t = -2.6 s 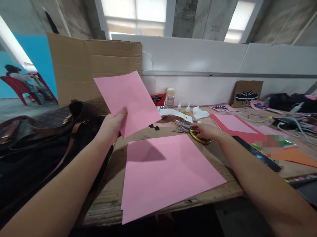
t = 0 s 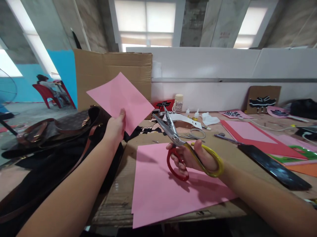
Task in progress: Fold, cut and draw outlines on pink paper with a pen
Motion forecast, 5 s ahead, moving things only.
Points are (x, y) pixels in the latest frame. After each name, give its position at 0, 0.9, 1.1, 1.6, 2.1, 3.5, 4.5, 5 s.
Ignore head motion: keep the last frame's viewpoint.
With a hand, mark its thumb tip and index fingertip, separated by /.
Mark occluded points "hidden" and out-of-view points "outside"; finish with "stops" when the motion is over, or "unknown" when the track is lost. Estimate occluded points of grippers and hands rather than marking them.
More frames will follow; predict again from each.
small pink paper sheet: (122, 102) (129, 104) (130, 103) (124, 103) (132, 104) (132, 100) (142, 107) (144, 115)
scissors with red and yellow handles: (180, 144) (181, 143) (181, 143) (181, 143) (181, 143) (184, 140) (186, 137) (185, 140)
left hand: (123, 106)/(124, 105) (129, 108)/(130, 107) (130, 108)/(131, 107) (125, 106)/(125, 106) (132, 109)/(132, 108) (131, 110)/(131, 110) (139, 114)/(138, 115) (138, 114)/(139, 114)
right hand: (200, 139)/(167, 151) (197, 136)/(168, 148) (198, 137)/(168, 148) (198, 137)/(168, 149) (198, 138)/(168, 149) (198, 133)/(170, 144) (199, 131)/(173, 141) (195, 135)/(177, 151)

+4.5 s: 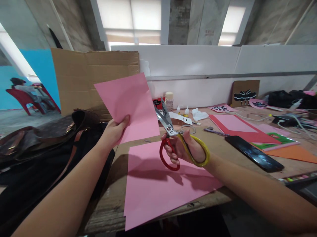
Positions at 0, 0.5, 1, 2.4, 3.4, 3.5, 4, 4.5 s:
small pink paper sheet: (131, 107) (134, 116) (141, 120) (145, 128) (146, 139) (144, 140) (134, 181) (137, 174)
scissors with red and yellow handles: (173, 134) (173, 137) (175, 135) (178, 131) (177, 132) (177, 132) (181, 129) (176, 142)
left hand: (127, 115)/(128, 116) (126, 114)/(128, 115) (134, 119)/(135, 120) (134, 120)/(136, 122) (138, 124)/(139, 125) (136, 123)/(137, 124) (148, 153)/(145, 149) (149, 151)/(146, 143)
right hand: (185, 128)/(162, 139) (182, 131)/(167, 148) (184, 129)/(174, 147) (190, 123)/(174, 145) (187, 126)/(171, 148) (188, 126)/(172, 145) (176, 136)/(178, 131) unknown

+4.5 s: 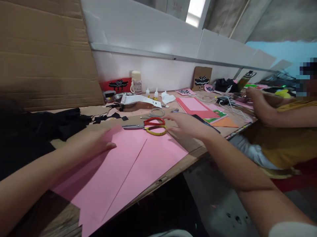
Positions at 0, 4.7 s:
black smartphone: (204, 122) (178, 124)
left hand: (116, 140)/(112, 131) (113, 142)/(106, 140)

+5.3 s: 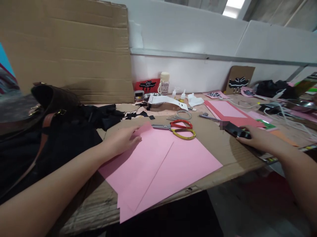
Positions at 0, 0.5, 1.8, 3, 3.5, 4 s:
small pink paper sheet: (138, 163) (135, 153) (152, 153) (158, 145) stops
scissors with red and yellow handles: (174, 128) hidden (193, 118) stops
black smartphone: (236, 131) (243, 136) stops
black cloth: (62, 142) (62, 142) (62, 142) (68, 181) (62, 173) (62, 173)
brown patterned handbag: (32, 112) (32, 112) (32, 112) (32, 112) outside outside
left hand: (140, 137)/(139, 130) (134, 130)/(136, 125) (142, 132)/(143, 121) (99, 120)/(98, 111) (40, 143)/(36, 135) unknown

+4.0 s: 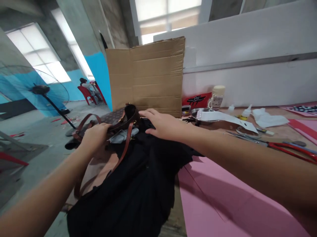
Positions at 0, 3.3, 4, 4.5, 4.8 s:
brown patterned handbag: (109, 125) (130, 105) hidden hidden hidden
small metal pin: hidden (194, 143) (211, 140) (224, 138) (223, 138)
right hand: (147, 131)/(139, 113) (265, 227)/(246, 195) (284, 167)/(279, 172) (257, 141)/(253, 142) (254, 139)/(250, 142)

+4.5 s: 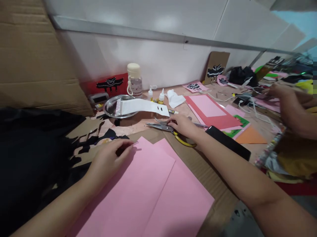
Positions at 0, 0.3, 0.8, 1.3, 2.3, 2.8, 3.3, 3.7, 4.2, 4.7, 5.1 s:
small pink paper sheet: (133, 184) (133, 184) (133, 184) (133, 184) (133, 184) (133, 184) (133, 184) (133, 184) (140, 179) (143, 186) (142, 154)
left hand: (134, 146)/(134, 147) (133, 146)/(133, 146) (132, 145)/(133, 145) (132, 146)/(134, 145) (135, 147)/(135, 139) (129, 183)/(129, 170) (130, 193)/(123, 167) (129, 197)/(124, 163) (131, 197)/(129, 166) (120, 178)/(124, 157) (115, 163)/(112, 175)
right hand: (169, 123)/(167, 124) (167, 122)/(166, 124) (165, 122)/(162, 121) (155, 134)/(151, 138) (155, 138)/(149, 137) (161, 130)/(155, 124) (152, 151)/(146, 142) (153, 157)/(148, 149) (151, 160)/(144, 142) (151, 152)/(153, 155) (160, 126)/(160, 127)

